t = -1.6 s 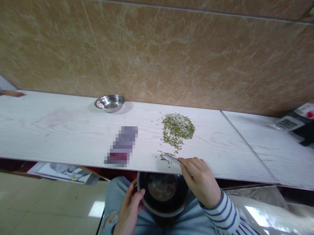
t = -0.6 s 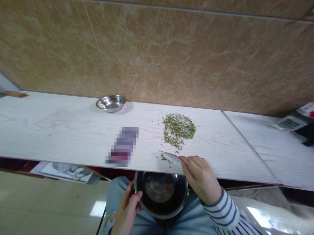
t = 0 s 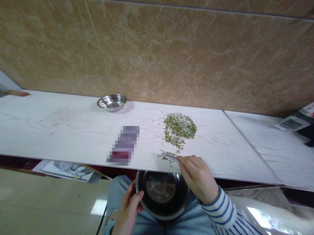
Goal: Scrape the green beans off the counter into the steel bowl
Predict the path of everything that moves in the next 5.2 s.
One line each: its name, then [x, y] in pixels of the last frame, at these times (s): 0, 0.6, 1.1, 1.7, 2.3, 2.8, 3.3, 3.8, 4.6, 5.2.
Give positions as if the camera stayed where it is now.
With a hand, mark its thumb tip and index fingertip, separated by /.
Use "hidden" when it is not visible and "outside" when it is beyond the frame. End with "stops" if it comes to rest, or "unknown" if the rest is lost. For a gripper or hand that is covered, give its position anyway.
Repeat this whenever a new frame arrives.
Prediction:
small steel knife: [173, 158] [167, 157] [166, 163] [166, 171] [163, 161] [165, 170] [178, 154] [174, 153] stops
right hand: [181, 163]/[175, 159] [174, 160]/[170, 158] [174, 163]/[169, 163] [176, 171]/[170, 171] [171, 164]/[167, 163] [175, 171]/[169, 170] [186, 160]/[182, 156] [180, 157]/[177, 153] [182, 159]/[178, 156] [181, 159]/[177, 157]

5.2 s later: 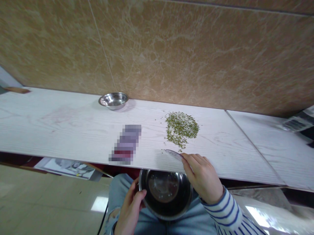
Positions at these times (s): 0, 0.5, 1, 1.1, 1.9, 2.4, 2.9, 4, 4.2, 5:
small steel knife: [177, 155] [176, 151] [173, 152] [173, 152] [175, 154] [175, 154] [170, 153] [169, 169] [170, 171] [188, 154]
right hand: [184, 158]/[180, 156] [183, 155]/[179, 152] [180, 155]/[176, 153] [180, 155]/[176, 153] [183, 156]/[178, 155] [183, 158]/[178, 156] [178, 154]/[173, 153] [178, 168]/[172, 168] [180, 170]/[174, 170] [196, 156]/[191, 154]

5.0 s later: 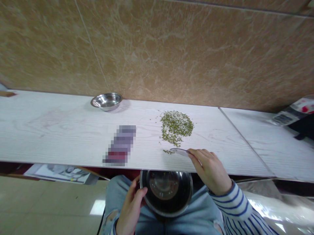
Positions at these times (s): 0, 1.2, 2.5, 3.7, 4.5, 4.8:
small steel knife: [183, 152] [180, 157] [178, 164] [167, 151] [181, 143] [181, 145]
right hand: [190, 154]/[186, 152] [187, 159]/[183, 158] [187, 167]/[181, 166] [172, 154]/[168, 151] [187, 148]/[183, 145] [187, 149]/[183, 147]

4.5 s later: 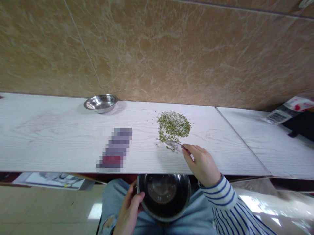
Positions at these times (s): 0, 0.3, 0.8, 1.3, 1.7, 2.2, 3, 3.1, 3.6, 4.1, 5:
small steel knife: [178, 145] [179, 146] [179, 148] [178, 150] [177, 151] [176, 151] [176, 151] [176, 151] [176, 153] [176, 155] [180, 157]
right hand: [185, 150]/[180, 147] [185, 151]/[180, 149] [185, 151]/[180, 149] [185, 152]/[180, 150] [185, 153]/[180, 151] [183, 154]/[178, 152] [183, 154]/[178, 152] [183, 155]/[178, 152] [183, 156]/[178, 153] [183, 158]/[177, 155] [187, 162]/[181, 159]

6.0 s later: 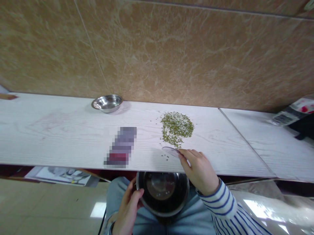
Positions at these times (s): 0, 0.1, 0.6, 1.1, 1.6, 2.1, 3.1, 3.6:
small steel knife: [174, 152] [173, 152] [172, 156] [172, 155] [172, 156] [169, 158] [168, 170] [181, 165]
large deep steel bowl: [162, 192] [163, 192] [164, 192] [164, 192] [164, 193] [164, 193] [166, 195] [167, 196]
right hand: [181, 155]/[176, 152] [180, 154]/[175, 151] [179, 158]/[175, 156] [179, 156]/[175, 154] [179, 157]/[174, 155] [176, 160]/[171, 158] [176, 171]/[171, 170] [191, 167]/[185, 166]

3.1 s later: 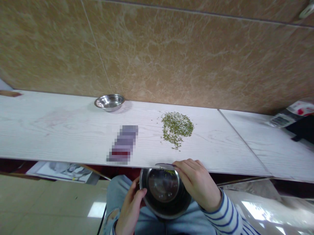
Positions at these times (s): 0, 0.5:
small steel knife: [168, 166] [181, 162]
right hand: [176, 168]/[171, 167] [190, 164]/[184, 163]

